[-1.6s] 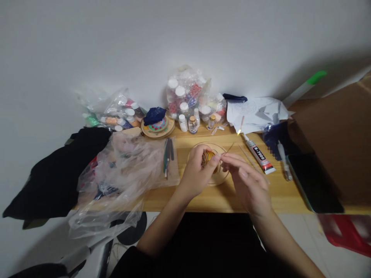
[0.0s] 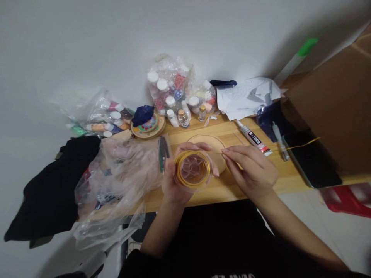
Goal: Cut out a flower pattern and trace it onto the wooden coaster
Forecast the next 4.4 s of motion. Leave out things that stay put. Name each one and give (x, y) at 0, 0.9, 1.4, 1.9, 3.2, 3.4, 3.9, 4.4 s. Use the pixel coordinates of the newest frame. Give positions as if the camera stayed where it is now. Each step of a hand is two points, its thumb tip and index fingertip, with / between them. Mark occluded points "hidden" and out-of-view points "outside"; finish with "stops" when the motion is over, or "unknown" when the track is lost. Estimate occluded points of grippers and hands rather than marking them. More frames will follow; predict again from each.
spool of gold wire: (192, 169) (186, 153) (184, 147) (184, 148) (201, 141) (202, 142) (216, 145) (221, 159)
left hand: (169, 159)/(197, 153) (171, 138)/(191, 142) (173, 134)/(187, 140) (171, 134)/(180, 138) (188, 129)/(197, 131) (191, 130)/(201, 133) (217, 132)/(211, 138) (227, 149)/(223, 150)
right hand: (226, 156)/(222, 155) (218, 156)/(215, 156) (220, 165)/(219, 165) (231, 171)/(232, 175) (217, 154)/(217, 138) (222, 153)/(217, 150) (225, 159)/(220, 161) (227, 153)/(231, 152)

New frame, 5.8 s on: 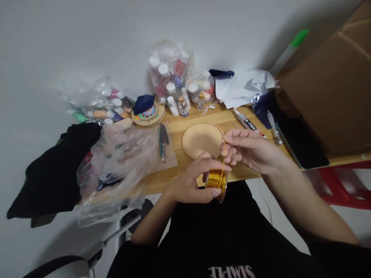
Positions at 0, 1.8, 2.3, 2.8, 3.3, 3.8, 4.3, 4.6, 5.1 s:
spool of gold wire: (216, 181) (174, 150) (175, 151) (182, 143) (185, 143) (207, 153) (184, 148) (141, 146) (140, 138)
large crumpled translucent plastic bag: (116, 170) (116, 170) (116, 170) (116, 170) (116, 170) (116, 170) (102, 172) (94, 174) (99, 172)
left hand: (221, 193)/(230, 174) (152, 147)/(179, 137) (156, 146)/(182, 139) (174, 133)/(187, 132) (177, 134)/(184, 134) (214, 164)/(199, 135) (142, 158)/(136, 149) (132, 156)/(130, 147) (141, 153)/(132, 147)

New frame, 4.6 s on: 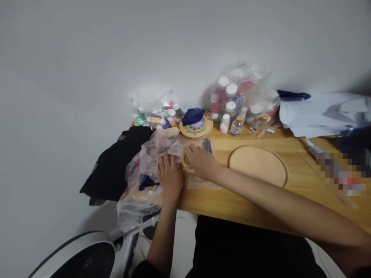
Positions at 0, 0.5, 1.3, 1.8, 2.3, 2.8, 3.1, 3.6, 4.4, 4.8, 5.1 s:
spool of gold wire: (187, 158) (184, 149) hidden hidden (193, 151) stops
stack of white flower pattern sheets: (325, 114) (325, 114) (325, 114) (325, 114) (325, 114) (325, 114) (325, 114) (327, 113) (360, 110) outside (274, 164)
large crumpled translucent plastic bag: (146, 176) (150, 176) (158, 166) (155, 172) stops
left hand: (176, 165)/(174, 155) (185, 164)/(177, 156) (186, 160)/(181, 152) (220, 153)/(219, 145) (227, 154)/(228, 156) (226, 153)/(227, 153) (225, 153)/(227, 152) (222, 151)/(225, 153) (223, 152)/(226, 154) (228, 153)/(229, 149) (241, 149)/(241, 152)
right hand: (186, 167)/(185, 154) (184, 157)/(183, 146) (188, 157)/(188, 145) (239, 156)/(238, 154) (312, 157)/(309, 160) (333, 156)/(339, 162) outside (313, 140)/(307, 118) unknown

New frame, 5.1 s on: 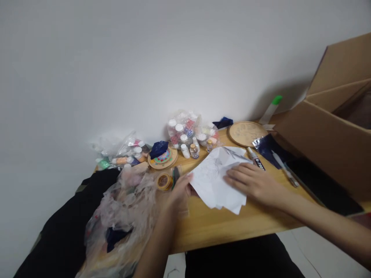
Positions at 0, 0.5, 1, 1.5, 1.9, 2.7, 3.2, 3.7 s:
stack of white flower pattern sheets: (220, 178) (212, 185) (197, 202) (191, 200) (195, 200) (269, 166) stops
dark blue carbon paper sheet: (223, 123) (223, 123) (224, 121) (268, 136) (277, 141) (264, 180) (253, 175) (176, 160)
left hand: (196, 172)/(201, 173) (187, 184)/(188, 176) (175, 201)/(174, 190) (173, 202)/(171, 193) (175, 202)/(173, 193) (259, 179)/(253, 193) (242, 180)/(238, 191) (173, 167)/(170, 176)
right hand: (236, 181)/(225, 179) (232, 120)/(231, 113) (230, 120)/(227, 121) (278, 136)/(272, 139) (286, 140)/(285, 143) (274, 180)/(271, 182) (275, 182)/(275, 185) (259, 190)/(253, 187)

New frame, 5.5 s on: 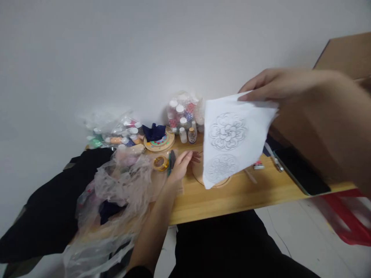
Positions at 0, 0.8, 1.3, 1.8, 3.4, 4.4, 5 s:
stack of white flower pattern sheets: (235, 139) (223, 163) (222, 143) (225, 141) (257, 121) (253, 125) (272, 133)
left hand: (194, 151)/(197, 154) (188, 156)/(185, 151) (183, 149)/(190, 150) (188, 149)/(191, 154) (211, 104)/(216, 106) (212, 86)/(205, 84) (234, 104)/(235, 113)
right hand: (244, 92)/(243, 103) (233, 135)/(218, 120) unknown

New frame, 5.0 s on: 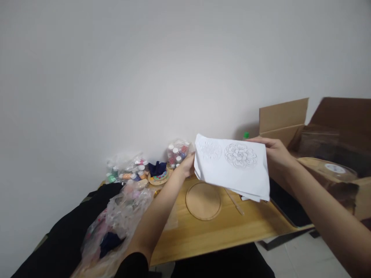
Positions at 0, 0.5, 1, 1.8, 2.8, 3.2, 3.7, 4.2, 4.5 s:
stack of white flower pattern sheets: (232, 166) (226, 194) (212, 180) (209, 182) (214, 168) stops
left hand: (205, 148)/(209, 153) (200, 164)/(201, 166) (190, 175)/(187, 169) (189, 182)/(187, 180) unknown
right hand: (246, 147)/(245, 142) (247, 171)/(240, 168) (231, 165)/(229, 167) (215, 174)/(215, 170) (223, 168)/(224, 166) (223, 166)/(226, 165) (225, 167)/(226, 167) (225, 166)/(226, 165) (225, 165)/(225, 163)

